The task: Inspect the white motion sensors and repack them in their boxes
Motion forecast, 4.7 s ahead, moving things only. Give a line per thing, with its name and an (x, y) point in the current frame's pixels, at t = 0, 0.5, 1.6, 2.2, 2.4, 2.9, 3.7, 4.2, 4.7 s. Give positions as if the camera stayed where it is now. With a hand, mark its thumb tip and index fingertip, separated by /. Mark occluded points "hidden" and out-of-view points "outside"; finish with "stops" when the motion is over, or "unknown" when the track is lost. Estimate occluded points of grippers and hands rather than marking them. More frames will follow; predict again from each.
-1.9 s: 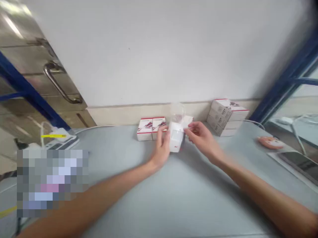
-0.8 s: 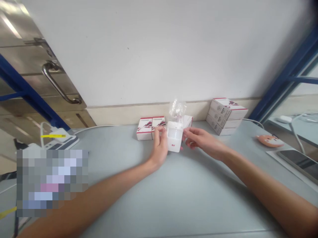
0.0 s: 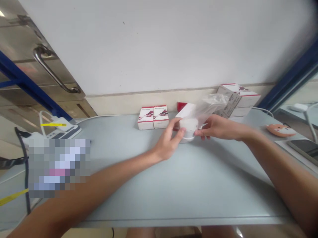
white motion sensor in clear plastic bag: (189, 128) (190, 129) (190, 128) (188, 127) (187, 127) (187, 128) (188, 129) (169, 120) (170, 119)
left hand: (183, 128)/(183, 120) (178, 135)/(182, 122) (188, 140)/(189, 130) (188, 136)/(188, 126) (187, 130)/(185, 124) (181, 124)/(187, 120) (195, 139)/(190, 132) (172, 118)/(173, 118) (169, 120)/(172, 117)
right hand: (195, 138)/(194, 133) (198, 137)/(196, 131) (197, 141)/(195, 136) (194, 136)/(189, 130) (191, 138)/(187, 131) (192, 133)/(188, 126) (193, 139)/(191, 134) (185, 128)/(193, 135) (194, 117)/(197, 122)

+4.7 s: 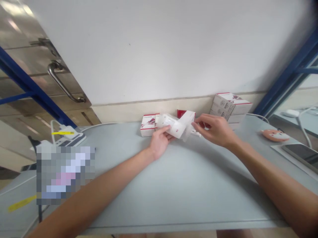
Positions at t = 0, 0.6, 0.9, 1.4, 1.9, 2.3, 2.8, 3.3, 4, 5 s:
white motion sensor in clear plastic bag: (172, 126) (173, 124) (174, 126) (178, 130) (176, 122) (178, 117) (217, 99) (214, 100) (210, 102) (177, 129)
red and white sensor box: (187, 119) (187, 119) (187, 119) (187, 119) (187, 119) (187, 119) (193, 118) (189, 129) (181, 133) (173, 148)
left hand: (171, 127)/(173, 124) (171, 126)/(173, 121) (175, 130)/(176, 123) (179, 131)/(180, 127) (182, 124)/(178, 120) (187, 119)/(179, 120) (196, 127)/(192, 117) (181, 142)/(182, 131) (177, 141)/(173, 130) (180, 131)/(170, 120)
right hand: (194, 124)/(197, 129) (193, 126)/(194, 129) (210, 109)/(204, 107) (181, 141)/(180, 123) (190, 125)/(191, 109) (180, 135)/(183, 112) (216, 105)/(212, 103) unknown

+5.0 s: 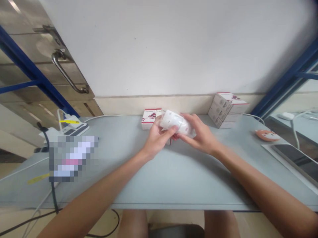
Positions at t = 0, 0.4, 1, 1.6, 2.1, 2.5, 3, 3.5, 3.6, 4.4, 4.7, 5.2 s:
white motion sensor in clear plastic bag: (176, 124) (175, 123) (174, 122) (173, 122) (172, 125) (175, 126) (173, 119) (168, 133) (165, 134) (193, 107) (191, 111) (190, 106)
red and white sensor box: (169, 139) (169, 139) (169, 139) (169, 139) (169, 139) (169, 139) (169, 139) (169, 139) (169, 139) (176, 126) (172, 122) (176, 123)
left hand: (178, 125)/(170, 115) (174, 124)/(171, 120) (178, 131)/(162, 107) (174, 127)/(166, 118) (174, 124)/(171, 122) (167, 116)/(177, 120) (171, 118)/(167, 128) (162, 114)/(168, 127) (161, 114)/(168, 126) (166, 131)/(163, 125) (161, 127)/(157, 123) (164, 128)/(160, 125)
right hand: (178, 136)/(180, 115) (186, 119)/(182, 114) (187, 117)/(188, 119) (185, 119)/(190, 123) (186, 124)/(187, 125) (187, 119)/(189, 123) (188, 118)/(192, 123) (174, 149)/(168, 124) (170, 155)/(163, 130) (191, 119)/(193, 105) (187, 123)/(187, 111) (188, 119)/(190, 104)

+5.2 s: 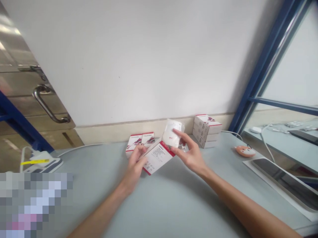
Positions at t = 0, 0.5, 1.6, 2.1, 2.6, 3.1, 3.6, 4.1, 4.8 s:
white motion sensor in clear plastic bag: (172, 134) (168, 134) (161, 146) hidden hidden hidden hidden hidden hidden
red and white sensor box: (157, 157) (160, 160) (162, 161) (162, 163) (163, 164) (163, 165) (161, 167) (159, 167) (163, 164)
small white mounting bracket: (179, 154) (179, 154) (179, 154) (182, 153) (184, 152) (180, 155) (147, 148) (157, 153) hidden
left hand: (149, 159)/(145, 155) (154, 165)/(155, 152) (164, 167)/(155, 146) (162, 168)/(163, 149) (163, 169)/(150, 153) (163, 170)/(151, 154) (163, 169)/(152, 155) (163, 169)/(154, 152) (163, 169)/(156, 153)
right hand: (172, 147)/(173, 132) (174, 142)/(170, 132) (171, 150)/(169, 140) (168, 151)/(168, 147) (180, 153)/(178, 152) (179, 157)/(173, 157) (162, 149)/(156, 150) (168, 151)/(152, 148) (183, 149)/(183, 147)

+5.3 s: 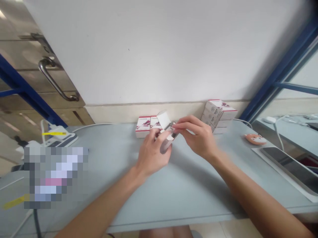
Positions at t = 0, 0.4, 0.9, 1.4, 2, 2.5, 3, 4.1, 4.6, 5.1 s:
red and white sensor box: (167, 139) (168, 139) (166, 134) (174, 144) (172, 143) (158, 124) (143, 119) stops
left hand: (168, 144)/(169, 132) (169, 146)/(169, 133) (169, 143)/(158, 125) (173, 145)/(170, 131) (170, 141)/(166, 127) (149, 124)/(142, 117) (103, 174)/(99, 164) (27, 219)/(28, 224) (28, 223)/(34, 221) outside
right hand: (179, 126)/(174, 128) (185, 129)/(171, 127) (183, 127)/(174, 122) (177, 123)/(178, 110) (174, 134)/(170, 132) (161, 141)/(166, 120) (147, 131)/(136, 123) (166, 133)/(161, 123) (168, 133)/(165, 124) (168, 133)/(167, 126)

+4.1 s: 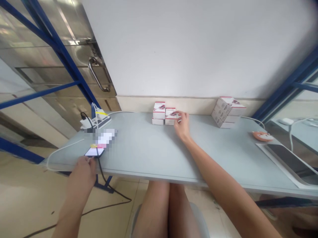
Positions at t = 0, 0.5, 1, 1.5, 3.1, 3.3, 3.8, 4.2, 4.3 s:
white charging cable: (49, 161) (50, 161) (66, 144) (53, 150) (47, 153) (47, 153) hidden hidden hidden
left hand: (94, 157)/(93, 162) (96, 159)/(95, 161) (73, 136)/(70, 134) (81, 140)/(83, 138) (105, 146)/(92, 137) (92, 148)/(87, 142) (171, 124)/(176, 126) (162, 117)/(160, 107) (160, 115)/(153, 107)
right hand: (178, 121)/(175, 113) (180, 121)/(178, 114) (179, 122)/(179, 116) (178, 123)/(177, 117) (177, 122)/(179, 117) (176, 122)/(177, 117) (219, 99)/(216, 93) (223, 108)/(234, 101) (223, 107)/(234, 101)

